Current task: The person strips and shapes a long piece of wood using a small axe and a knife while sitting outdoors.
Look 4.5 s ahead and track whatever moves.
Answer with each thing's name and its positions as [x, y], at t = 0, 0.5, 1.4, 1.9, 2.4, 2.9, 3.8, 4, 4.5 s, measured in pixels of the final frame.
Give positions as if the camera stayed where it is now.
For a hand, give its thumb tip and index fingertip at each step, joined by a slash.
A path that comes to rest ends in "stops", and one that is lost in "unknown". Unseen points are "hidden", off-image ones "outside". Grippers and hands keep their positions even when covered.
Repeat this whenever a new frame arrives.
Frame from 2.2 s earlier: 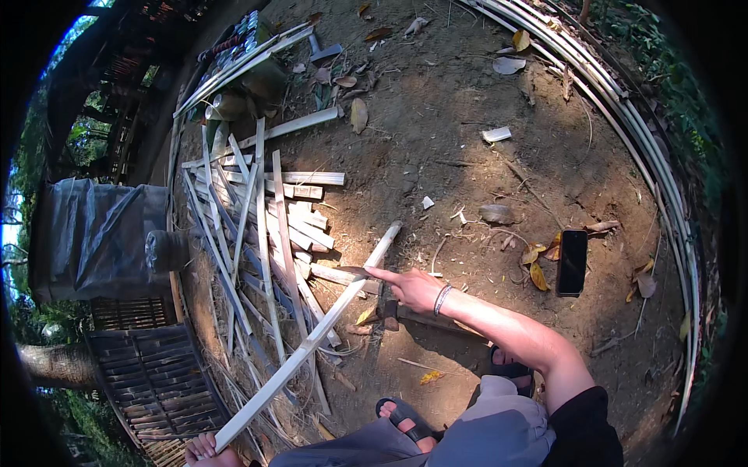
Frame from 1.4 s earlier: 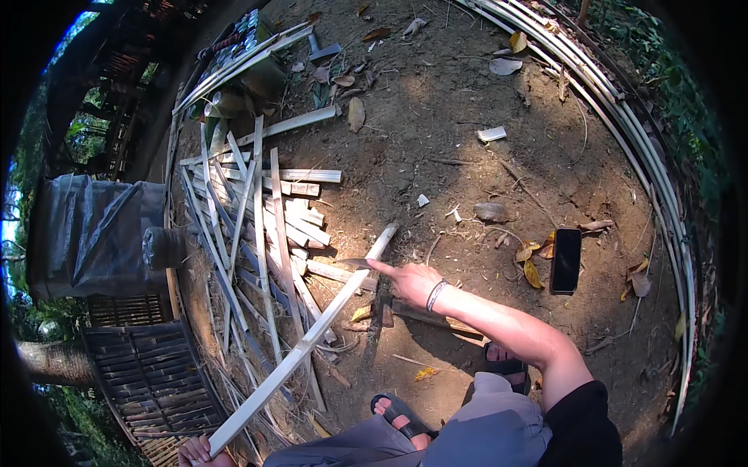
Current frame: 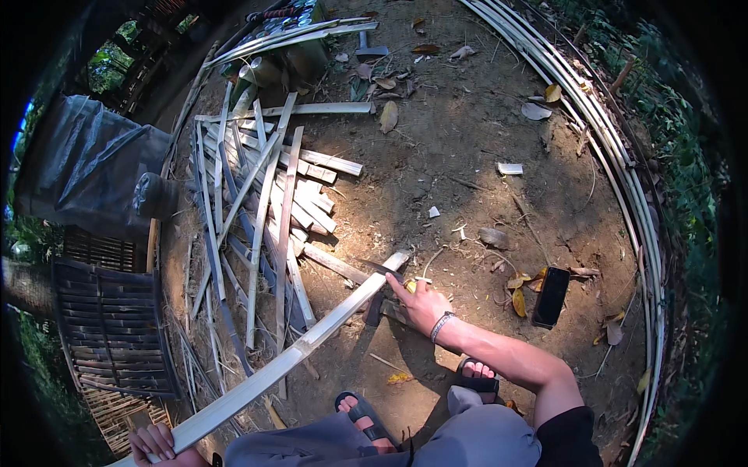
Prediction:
long pale bamboo strip: [289, 358] [284, 355] [283, 352] [282, 352] [281, 351] [280, 354] [215, 421] [210, 423] [217, 407]
curved knife with yellow handle: [400, 280] [396, 283] [408, 272] [414, 268] [419, 266] [418, 268] [466, 264] stops
small axe with wooden handle: [400, 314] [400, 314] [400, 314] [400, 314] [400, 314] [400, 314] [408, 316] [402, 324] [402, 295]
left hand: [129, 438]/[146, 450] [127, 426]/[143, 440] [128, 418]/[142, 430] [131, 419]/[144, 430] [129, 415]/[142, 427] [127, 417]/[142, 429] outside outside [125, 440]/[139, 445]
right hand: [416, 302]/[391, 274] [414, 306]/[392, 278] [424, 294]/[405, 266] [427, 286]/[406, 257] [429, 280]/[412, 253] [434, 283]/[415, 258] [435, 333]/[447, 312] [422, 336]/[429, 332] [437, 314]/[460, 302]

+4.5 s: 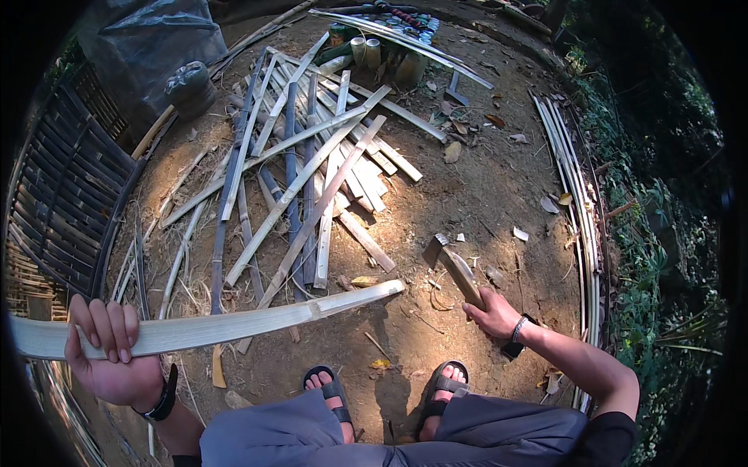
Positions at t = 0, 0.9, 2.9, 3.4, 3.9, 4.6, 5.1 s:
long pale bamboo strip: [269, 319] [394, 175] [392, 216] [410, 274] [385, 316] [391, 294] [410, 300]
small axe with wooden handle: [462, 277] [433, 303] [551, 292] [575, 274] [455, 309] [433, 337] [430, 335]
left hand: [69, 321]/[89, 340] [399, 66]/[403, 98] [391, 91]/[397, 125] [393, 155]/[382, 217] [328, 227]/[322, 267] [337, 215]/[324, 243] [368, 240]/[376, 275]
right hand: [465, 307]/[478, 306] [421, 314]/[423, 320] [545, 304]/[539, 303] [531, 275]/[528, 277] [434, 323]/[438, 317] [414, 360]/[418, 351] [416, 361]/[421, 355]

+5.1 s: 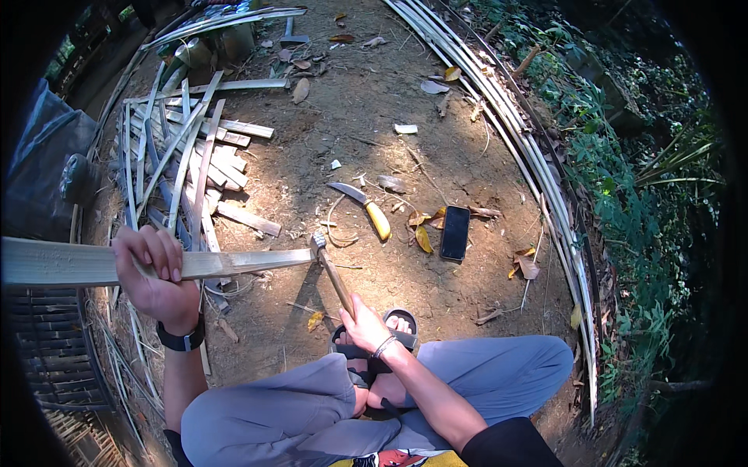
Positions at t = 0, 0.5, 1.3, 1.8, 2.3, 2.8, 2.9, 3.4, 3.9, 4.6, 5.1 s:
long pale bamboo strip: [196, 265] [179, 239] [187, 226] [187, 224] [188, 249] [177, 265] [164, 273] [166, 277] [168, 271] [161, 239] [162, 236]
small axe with wooden handle: [335, 278] [347, 275] [352, 276] [352, 276] [346, 275] [362, 272] [379, 260] [340, 264] [350, 262] [370, 217] [358, 230]
left hand: [116, 238]/[145, 260] [136, 188]/[155, 221] [155, 171]/[179, 208] [152, 166]/[177, 205] [132, 200]/[161, 232] [130, 220]/[161, 252] [112, 239]/[141, 264] [104, 264]/[129, 280] [118, 258]/[143, 276] [125, 202]/[151, 230] [125, 201]/[151, 227]
right hand: [341, 310]/[349, 301] [353, 306]/[362, 298] [352, 307]/[363, 301] [351, 304]/[361, 298] [348, 308]/[357, 302] [360, 304]/[365, 304] [376, 295]/[381, 294] [348, 295]/[356, 294] [356, 293]/[367, 292] [371, 262]/[374, 246] [362, 271]/[364, 255]

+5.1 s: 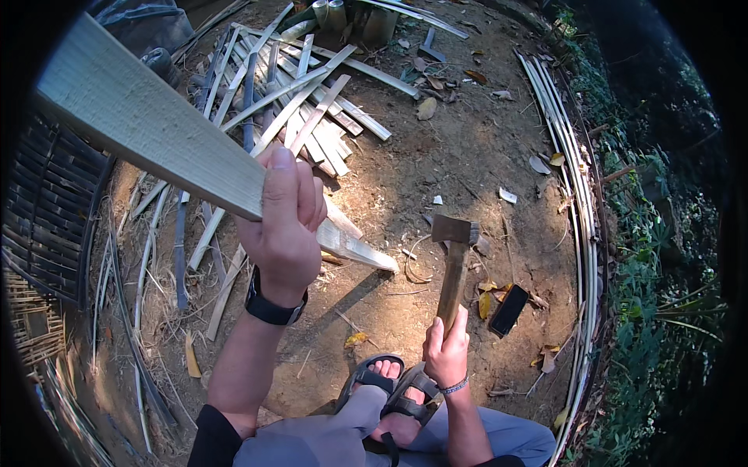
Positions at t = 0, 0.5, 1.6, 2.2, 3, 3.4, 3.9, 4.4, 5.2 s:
long pale bamboo strip: [310, 225] [309, 230] [338, 229] [327, 229] [318, 228] [311, 225] [305, 226] [226, 272] [236, 272]
small axe with wooden handle: [452, 280] [459, 276] [412, 296] [426, 285] [437, 284] [444, 288] [417, 297] [451, 309] [432, 306]
left hand: [271, 148]/[290, 202] [271, 159]/[287, 199] [306, 148]/[314, 199] [309, 148]/[319, 207] [284, 144]/[292, 201] [272, 146]/[282, 194] [252, 151]/[265, 194] [173, 250]/[183, 264] [188, 256]/[194, 262]
right hand: [440, 320]/[448, 305] [442, 314]/[452, 301] [406, 329]/[416, 321] [416, 322]/[427, 313] [419, 321]/[427, 314] [417, 319]/[424, 316] [415, 325]/[423, 322] [434, 339]/[440, 338] [418, 340]/[425, 337]

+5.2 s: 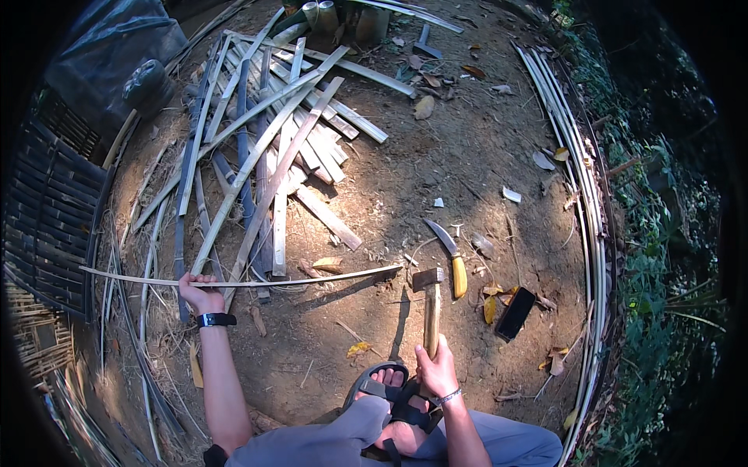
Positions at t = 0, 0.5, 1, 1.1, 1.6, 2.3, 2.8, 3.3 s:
long pale bamboo strip: [234, 285] [237, 283] [240, 281] [235, 271] [242, 282] [191, 393] [301, 373] [312, 339]
small axe with wooden handle: [432, 313] [423, 300] [428, 298] [431, 296] [419, 296] [405, 313] [368, 337] [369, 329]
left hand: [185, 272]/[192, 278] [175, 266]/[186, 278] [163, 261]/[186, 279] [159, 253]/[187, 267] [174, 274]/[199, 248] unknown
right hand: [419, 348]/[427, 344] [424, 334]/[434, 328] [423, 328]/[428, 328] [425, 326]/[428, 330] [407, 335]/[417, 327] [390, 359]/[403, 341] [377, 379]/[387, 360] [394, 360]/[399, 345]

